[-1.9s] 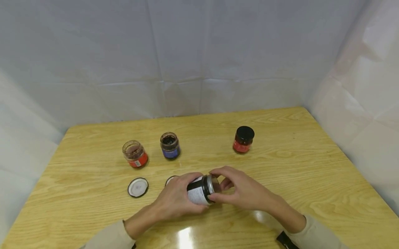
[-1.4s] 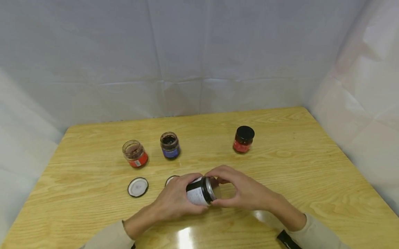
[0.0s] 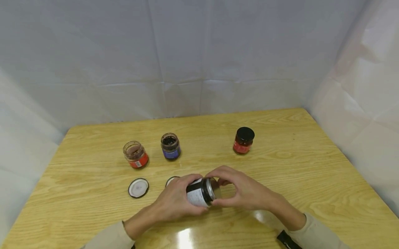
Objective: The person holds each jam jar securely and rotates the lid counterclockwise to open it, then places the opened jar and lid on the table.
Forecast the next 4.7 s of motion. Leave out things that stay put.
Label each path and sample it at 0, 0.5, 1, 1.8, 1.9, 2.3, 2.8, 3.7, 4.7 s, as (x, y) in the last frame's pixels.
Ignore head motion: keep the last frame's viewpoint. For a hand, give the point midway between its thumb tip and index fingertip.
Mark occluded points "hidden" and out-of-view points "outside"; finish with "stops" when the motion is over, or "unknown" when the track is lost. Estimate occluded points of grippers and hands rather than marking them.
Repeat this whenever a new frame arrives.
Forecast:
dark jam jar with white label: (199, 192) (200, 194) (200, 195) (199, 184) (199, 182) (199, 172) (201, 156) (206, 149) (206, 148)
silver jam-stained lid: (213, 190) (214, 191) (214, 193) (220, 178) (220, 178) (222, 178) stops
left hand: (201, 192) (202, 194) (201, 193) (198, 182) (198, 181) (197, 170) (198, 154) (202, 146) (202, 145)
right hand: (203, 189) (204, 190) (205, 192) (212, 177) (213, 176) (215, 176) stops

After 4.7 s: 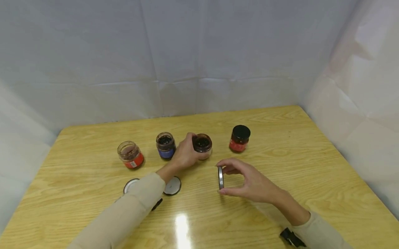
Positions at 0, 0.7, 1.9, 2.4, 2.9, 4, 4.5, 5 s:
silver jam-stained lid: (221, 178) (221, 177) (212, 180) (209, 180) (208, 181) stops
left hand: (198, 144) (196, 143) (189, 179) unknown
right hand: (213, 176) (214, 175) (205, 177) (204, 178) (204, 179) (202, 179) (201, 178) (205, 172)

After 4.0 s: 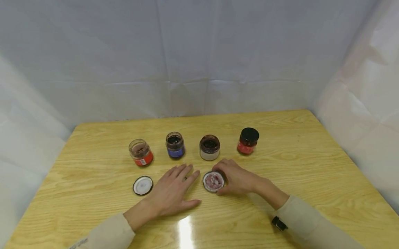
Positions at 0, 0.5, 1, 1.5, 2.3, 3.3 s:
left hand: (195, 183) (194, 183) (197, 177) (202, 171) (217, 158) (227, 144)
right hand: (209, 180) (208, 178) (212, 173) (221, 166) (244, 145) (253, 142)

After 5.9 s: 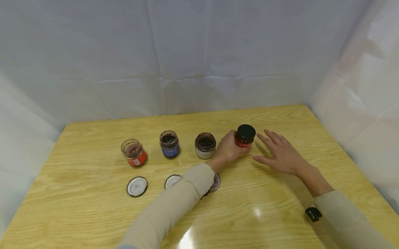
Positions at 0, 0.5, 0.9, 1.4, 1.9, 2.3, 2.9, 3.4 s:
pink-red labeled jam jar with black lid: (244, 138) (244, 138) (243, 138) (247, 138) (242, 140) (235, 144) (214, 154) (199, 159)
left hand: (238, 140) (237, 141) (238, 141) (241, 141) (239, 142) (232, 146) (212, 155) (197, 161)
right hand: (250, 145) (251, 146) (254, 144) (258, 139) (259, 136) (255, 135) (237, 141) (223, 146)

